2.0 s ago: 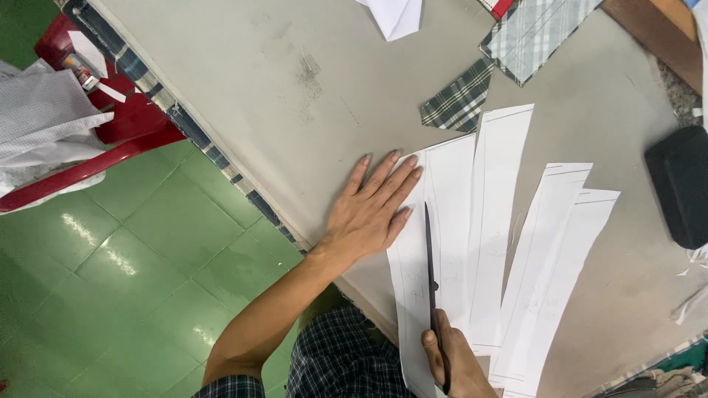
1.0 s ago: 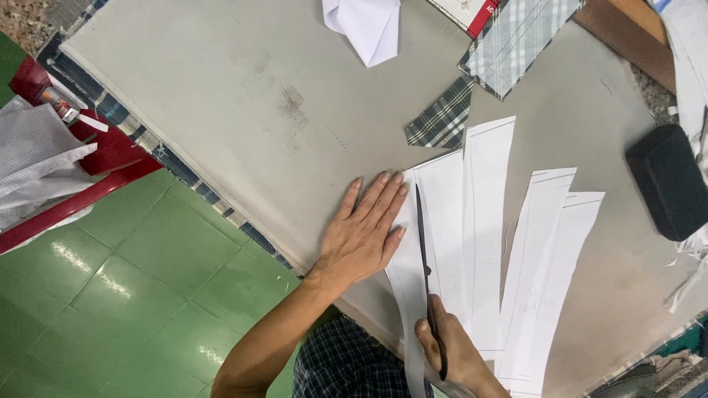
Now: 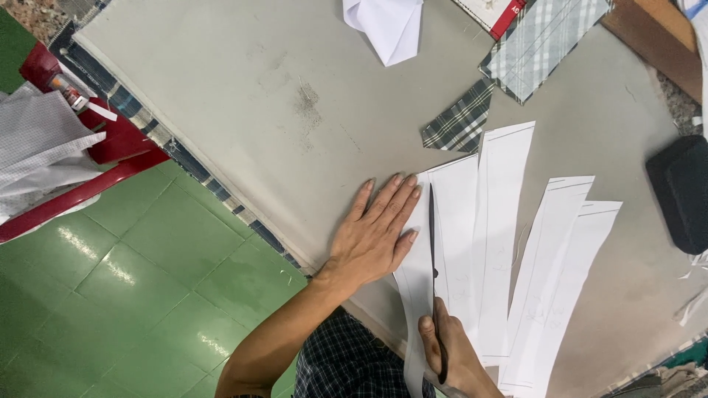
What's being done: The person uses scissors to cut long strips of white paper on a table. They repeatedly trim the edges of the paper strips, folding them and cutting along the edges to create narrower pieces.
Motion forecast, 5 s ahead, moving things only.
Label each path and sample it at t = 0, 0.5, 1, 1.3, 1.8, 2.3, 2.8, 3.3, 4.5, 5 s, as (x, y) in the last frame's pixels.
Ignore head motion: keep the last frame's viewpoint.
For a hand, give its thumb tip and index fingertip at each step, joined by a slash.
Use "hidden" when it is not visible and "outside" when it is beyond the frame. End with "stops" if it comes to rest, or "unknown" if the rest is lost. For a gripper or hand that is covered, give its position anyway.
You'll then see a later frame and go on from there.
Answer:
large black scissors: (434, 274) (435, 266) (477, 260) (541, 333) (512, 386) (487, 386) (430, 370) (448, 377) (423, 352) (414, 341)
curved white paper strip marked 37: (414, 283) (414, 283) (424, 301) (420, 244) (413, 292) (415, 302) (380, 225) (376, 223) (361, 189) (362, 191)
white paper pattern strip: (458, 254) (458, 254) (495, 264) (523, 274) stops
white paper pattern strip: (498, 238) (498, 238) (530, 246) (565, 249) (548, 254) stops
white paper pattern strip: (541, 279) (541, 279) (553, 291) (561, 295) stops
left hand: (417, 232)/(420, 187) (417, 233)/(420, 186) (426, 241)/(421, 186) (402, 183)/(375, 125) (450, 323)/(447, 271) (443, 337)/(459, 307) (377, 278)/(405, 258) (390, 308)/(389, 269) (380, 273)/(381, 232) (380, 272)/(381, 232)
right hand: (421, 316)/(426, 332) (423, 308)/(434, 322) (460, 304)/(459, 307) (509, 371)/(509, 361) outside outside outside/(403, 397) outside outside/(415, 385) (410, 394)/(407, 377)

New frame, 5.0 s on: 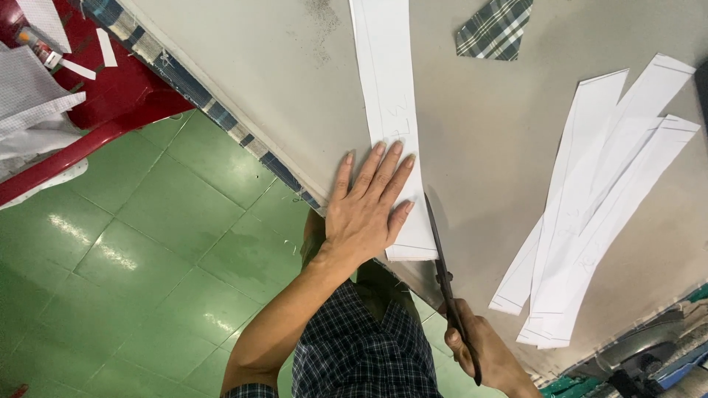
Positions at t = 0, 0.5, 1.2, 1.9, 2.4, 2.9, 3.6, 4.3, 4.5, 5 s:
large black scissors: (444, 280) (443, 280) (443, 277) (438, 278) (438, 273) (437, 270) (515, 323) (439, 314) (395, 314) (391, 285)
curved white paper strip marked 37: (389, 108) (390, 109) (390, 107) (390, 111) (389, 112) (388, 111) (430, 158) (441, 177) (442, 169) (441, 156)
left hand: (412, 200)/(412, 154) (412, 199)/(413, 154) (412, 200)/(413, 154) (412, 198)/(412, 154) (412, 199)/(412, 155) (410, 198)/(412, 154) (483, 238)/(470, 191) (480, 249)/(505, 209) (493, 244)/(530, 224) (488, 231)/(527, 221)
right hand: (445, 331)/(437, 318) (442, 323)/(440, 320) (441, 320)/(439, 318) (435, 319)/(433, 316) (436, 317)/(431, 310) (431, 310)/(433, 315) (485, 360)/(484, 349) (408, 349)/(406, 342) (368, 346)/(370, 327) (377, 314)/(351, 298)

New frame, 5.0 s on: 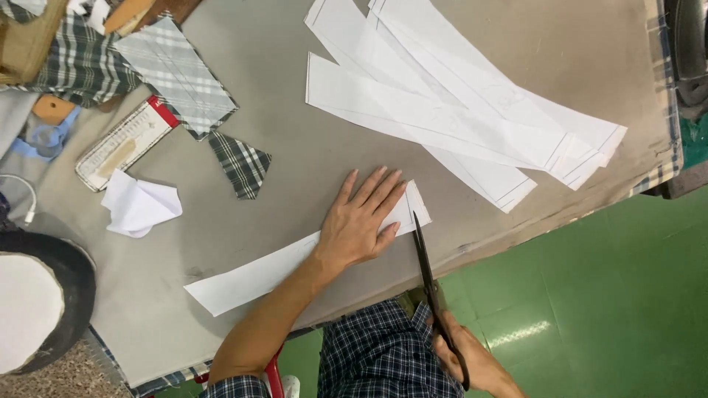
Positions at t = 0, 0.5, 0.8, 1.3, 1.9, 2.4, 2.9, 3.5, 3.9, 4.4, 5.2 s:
large black scissors: (430, 292) (426, 285) (427, 284) (426, 283) (426, 284) (426, 287) (423, 269) (436, 270) (515, 265) (519, 220) (451, 288)
curved white paper strip marked 37: (310, 252) (308, 252) (306, 250) (305, 250) (304, 250) (304, 249) (303, 249) (299, 253) (297, 269) (311, 238) (246, 285)
left hand: (399, 221)/(406, 183) (394, 219)/(402, 181) (393, 220)/(401, 181) (393, 221)/(401, 181) (393, 220)/(400, 181) (393, 220)/(400, 181) (394, 221)/(398, 180) (392, 222)/(396, 182) (356, 252)/(326, 235) (260, 282)/(270, 260) (342, 282)/(306, 249)
right hand: (440, 323)/(419, 330) (423, 328)/(420, 320) (424, 327)/(418, 320) (424, 324)/(420, 321) (423, 324)/(421, 323) (424, 326)/(421, 327) (418, 309)/(416, 309) (430, 315)/(427, 308) (491, 308)/(487, 291) (515, 272)/(510, 259) (458, 336)/(460, 322)

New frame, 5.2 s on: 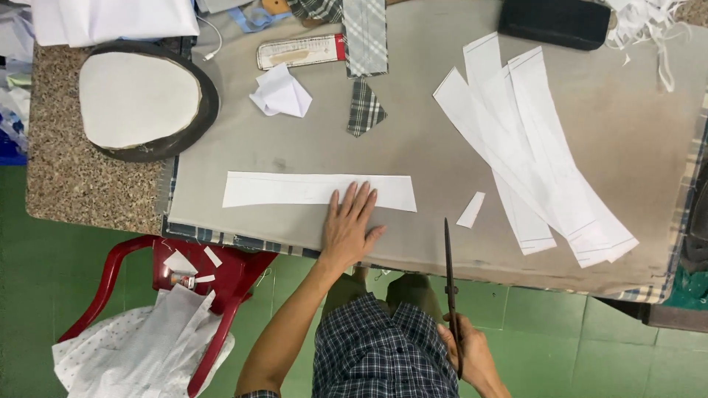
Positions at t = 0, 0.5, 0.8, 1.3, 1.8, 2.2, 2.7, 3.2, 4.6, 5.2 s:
large black scissors: (451, 292) (477, 280) (516, 266) (516, 275) (470, 263) (465, 260) (465, 259) (466, 260) (425, 242) (448, 253)
curved white paper strip marked 37: (320, 189) (322, 194) (343, 205) (342, 206) (339, 204) (340, 204) (343, 204) (342, 204) (344, 210) (366, 225)
left hand: (387, 227)/(376, 190) (383, 225)/(367, 193) (391, 235)/(377, 219) (400, 241)/(372, 221) (393, 241)/(365, 222) (391, 242)/(365, 223) (390, 241)/(365, 222) (389, 241)/(365, 223) (383, 247)/(359, 229) (369, 226)/(341, 202)
right hand: (440, 330)/(443, 325) (467, 319)/(472, 313) (520, 308)/(525, 301) (545, 308)/(541, 296) (495, 297)/(496, 291) (486, 294)/(485, 285) (485, 292)/(487, 287) (482, 291)/(489, 290) (440, 274)/(440, 266) (465, 287)/(473, 288)

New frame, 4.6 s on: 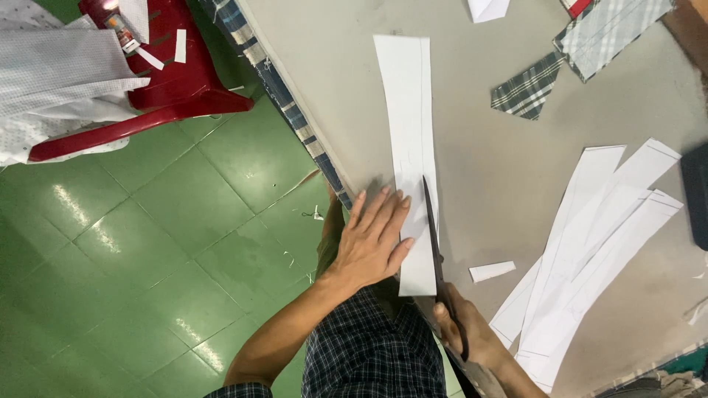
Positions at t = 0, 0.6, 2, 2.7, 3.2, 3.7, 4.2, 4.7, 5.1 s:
large black scissors: (438, 262) (436, 284) (433, 252) (431, 225) (428, 215) (428, 214) (430, 188) (540, 296) (535, 359)
curved white paper strip marked 37: (414, 164) (417, 199) (413, 193) (414, 184) (413, 172) (413, 168) (414, 169) (418, 147) (428, 171)
long thin white paper offcut: hidden hidden hidden hidden (438, 160) (438, 160) (438, 160) (452, 206) (523, 142)
left hand: (413, 237)/(407, 197) (418, 202)/(416, 151) (416, 195)/(415, 148) (417, 143)/(421, 96) (416, 135)/(420, 86) (416, 134)/(420, 84) (417, 136)/(419, 83) (478, 199)/(486, 132) (558, 180)/(586, 125)
right hand: (434, 308)/(423, 290) (428, 327)/(427, 330) (419, 288)/(427, 303) (422, 257)/(427, 275) (417, 249)/(423, 265) (416, 244)/(419, 262) (417, 217)/(422, 235) (511, 318)/(504, 314) (506, 388)/(509, 378)

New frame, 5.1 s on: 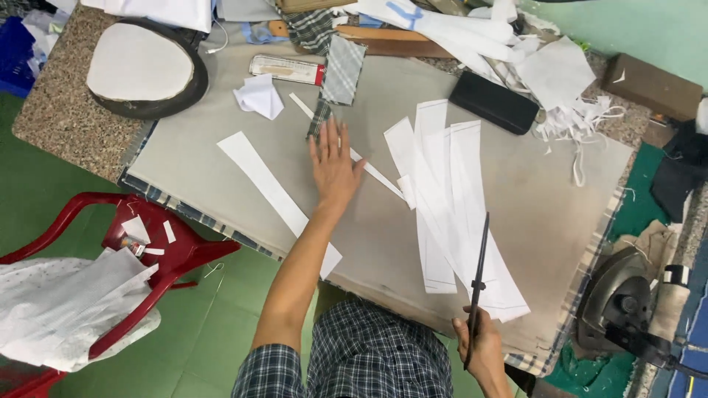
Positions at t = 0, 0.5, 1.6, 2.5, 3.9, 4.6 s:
large black scissors: (478, 286) (459, 254) (450, 210) stops
curved white paper strip marked 37: (279, 201) (295, 211) (335, 215) (309, 203) (317, 217) (309, 212)
left hand: (364, 159)/(341, 127) (317, 226)/(294, 197) (276, 193)/(297, 183) (281, 224)/(299, 200) (300, 238)/(309, 205) (297, 229)/(307, 206)
right hand: (455, 319)/(463, 313) (449, 293)/(469, 278) (321, 280)/(345, 262) (305, 255)/(325, 227) (320, 259)/(333, 236) (346, 263)/(334, 235)

